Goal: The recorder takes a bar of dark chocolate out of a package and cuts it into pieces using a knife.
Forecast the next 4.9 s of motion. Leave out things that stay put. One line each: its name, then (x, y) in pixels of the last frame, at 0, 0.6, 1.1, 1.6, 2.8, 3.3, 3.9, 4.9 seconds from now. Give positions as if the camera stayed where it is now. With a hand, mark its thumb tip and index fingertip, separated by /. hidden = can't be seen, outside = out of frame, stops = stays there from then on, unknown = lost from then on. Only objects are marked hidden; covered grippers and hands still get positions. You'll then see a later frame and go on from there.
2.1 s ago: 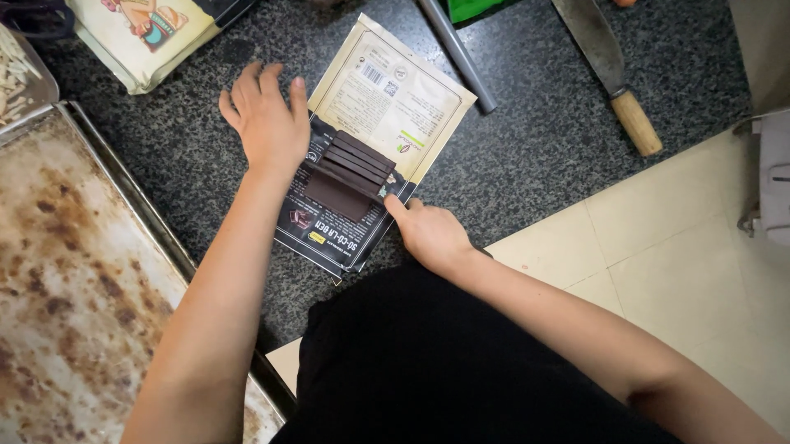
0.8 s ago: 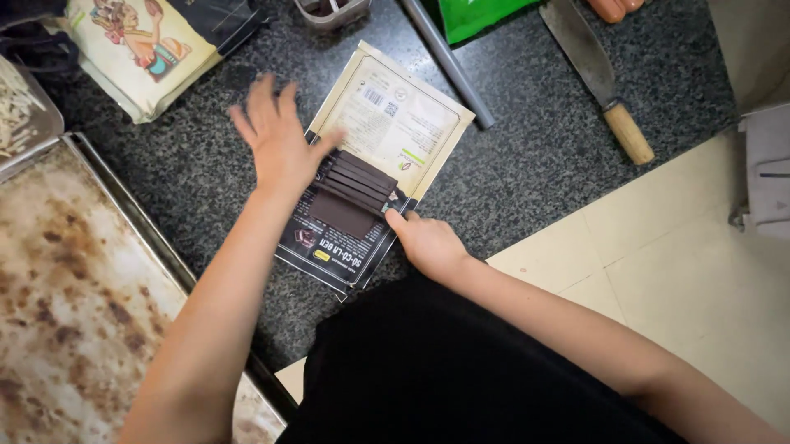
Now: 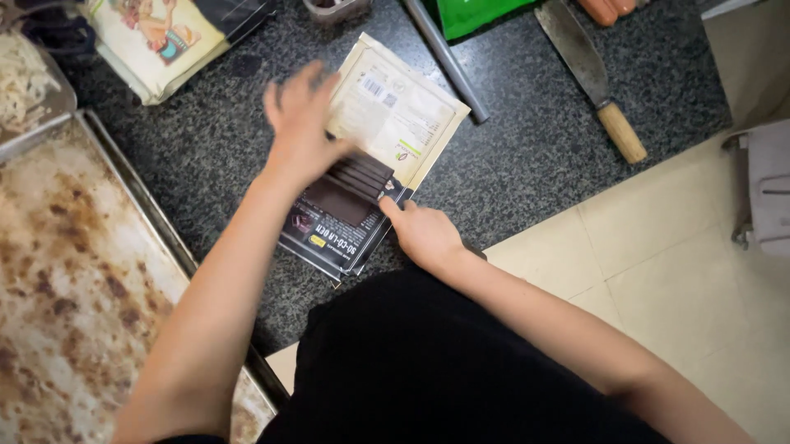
long dark knife: (386, 206) (418, 180) (413, 200) (403, 198) stops
dark chocolate bar: (349, 186) (349, 187) (360, 174) stops
left hand: (358, 157)/(335, 78) (350, 247)/(290, 195) (332, 213)/(265, 188) (296, 102)/(270, 81) (311, 104)/(278, 87) (313, 105)/(274, 83) (324, 112)/(270, 82) (377, 171)/(328, 75)
right hand: (402, 224)/(390, 204) (429, 210)/(434, 200) (418, 215)/(418, 201) (422, 213)/(406, 195) (425, 209)/(410, 196) (424, 213)/(411, 200) (420, 205)/(408, 196) (418, 207)/(403, 191)

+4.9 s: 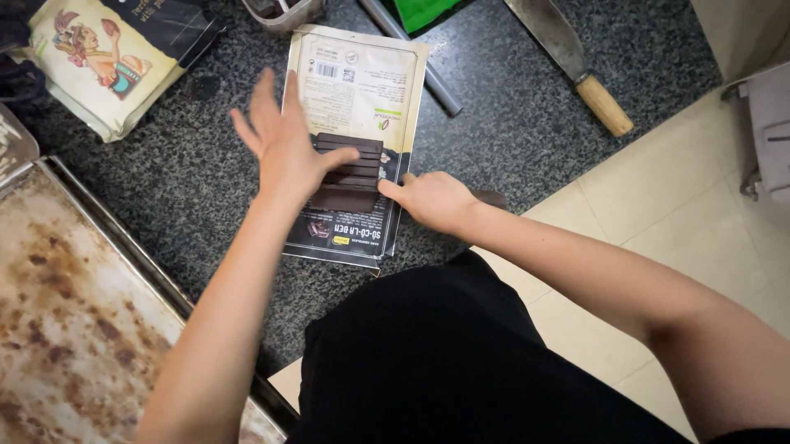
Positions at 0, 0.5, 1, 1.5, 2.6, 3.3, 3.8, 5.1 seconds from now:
long dark knife: (388, 189) (388, 191) (391, 196) (390, 197) (390, 196) (388, 199) (394, 202) (388, 210)
left hand: (359, 169)/(292, 77) (348, 206)/(276, 135) (343, 207)/(249, 133) (251, 114)/(234, 109) (267, 125)/(244, 113) (271, 128)/(241, 111) (337, 161)/(266, 105) (256, 132)/(234, 127)
right hand: (407, 200)/(390, 185) (408, 201)/(389, 186) (412, 209)/(390, 193) (411, 209)/(390, 195) (408, 206)/(393, 197) (408, 208)/(396, 200) (411, 209)/(394, 198) (410, 216)/(398, 206)

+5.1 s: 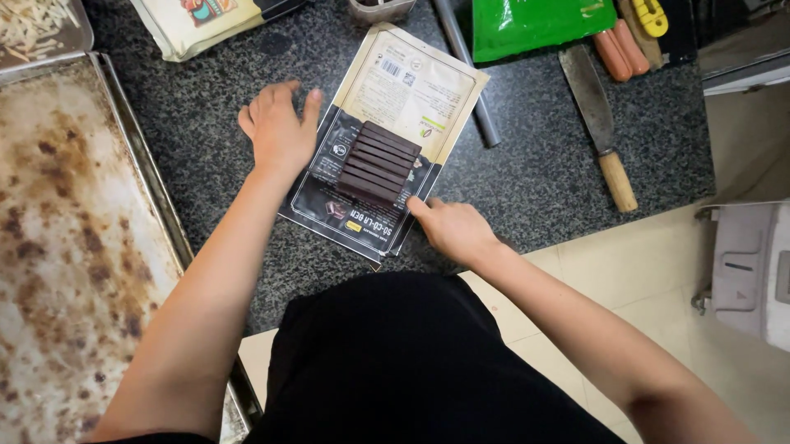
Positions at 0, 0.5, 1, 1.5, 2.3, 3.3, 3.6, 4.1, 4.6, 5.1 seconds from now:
long dark knife: (410, 206) (411, 206) (409, 203) (410, 202) (405, 201) (407, 201) (425, 208) (477, 164) (491, 170) (472, 164)
cream and black chocolate package: (384, 144) (384, 144) (384, 144) (384, 144) (384, 144) (384, 144) (384, 144) (384, 134) (364, 160) (363, 162)
left hand: (317, 96)/(295, 86) (318, 100)/(302, 90) (318, 99)/(308, 93) (323, 102)/(307, 88) (373, 192)/(367, 92) (368, 198)/(330, 127) (374, 205)/(323, 123) (315, 162)/(304, 155) (375, 220)/(368, 225) (312, 218)/(318, 206)
right hand: (428, 218)/(420, 206) (426, 216)/(418, 204) (428, 216)/(417, 201) (426, 217)/(420, 206) (424, 214)/(414, 202) (421, 213)/(408, 197) (434, 221)/(425, 206) (470, 181)/(472, 174) (490, 188)/(495, 182) (476, 176)/(482, 173)

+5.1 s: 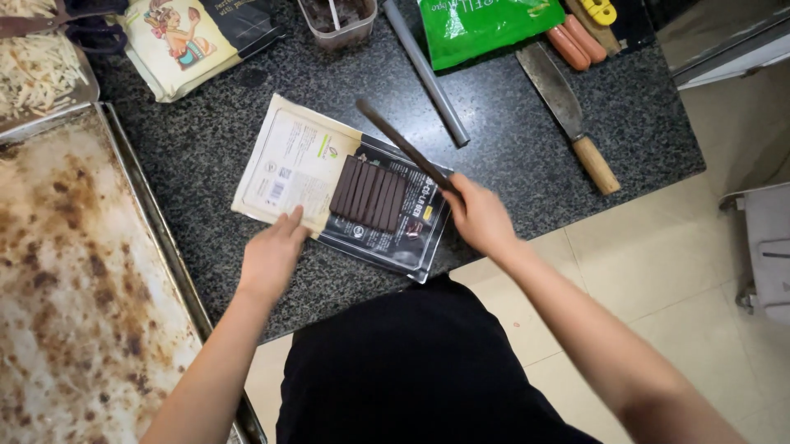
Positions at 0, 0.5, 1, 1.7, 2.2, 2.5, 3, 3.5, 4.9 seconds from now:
long dark knife: (442, 181) (421, 170) (418, 183) (416, 173) (414, 195) stops
cream and black chocolate package: (344, 187) (346, 215) stops
dark chocolate bar: (369, 194) (369, 213) stops
left hand: (296, 244)/(302, 232) (340, 275)/(317, 252) (360, 258)/(316, 220) (360, 259)/(317, 219) (266, 164)/(245, 147) (307, 132)/(293, 124) (310, 131)/(297, 125) (310, 131)/(298, 125) (315, 139)/(304, 124)
right hand: (447, 193)/(453, 189) (422, 180)/(420, 172) (426, 191)/(420, 182) (426, 180)/(418, 170) (430, 202)/(419, 189) (429, 202)/(418, 188) (430, 204)/(418, 188) (435, 207)/(425, 193) (432, 213)/(425, 201)

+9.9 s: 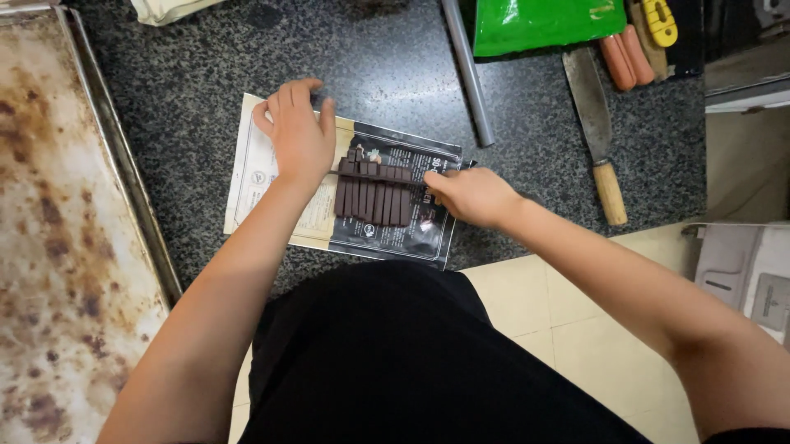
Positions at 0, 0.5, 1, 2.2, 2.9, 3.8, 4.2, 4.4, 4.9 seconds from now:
long dark knife: (426, 185) (425, 187) (428, 195) (429, 205) stops
left hand: (330, 102)/(320, 84) (331, 105)/(323, 87) (326, 106)/(319, 89) (321, 118)/(315, 103) (322, 120)/(314, 106) (325, 123)/(321, 110) (315, 131)/(330, 116) stops
right hand: (438, 196)/(437, 186) (440, 198)/(433, 185) (442, 205)/(439, 196) (438, 214)/(437, 203) (440, 214)/(436, 204) (444, 217)/(436, 204) (447, 219)/(436, 205) (446, 219)/(434, 205) (440, 218)/(433, 206)

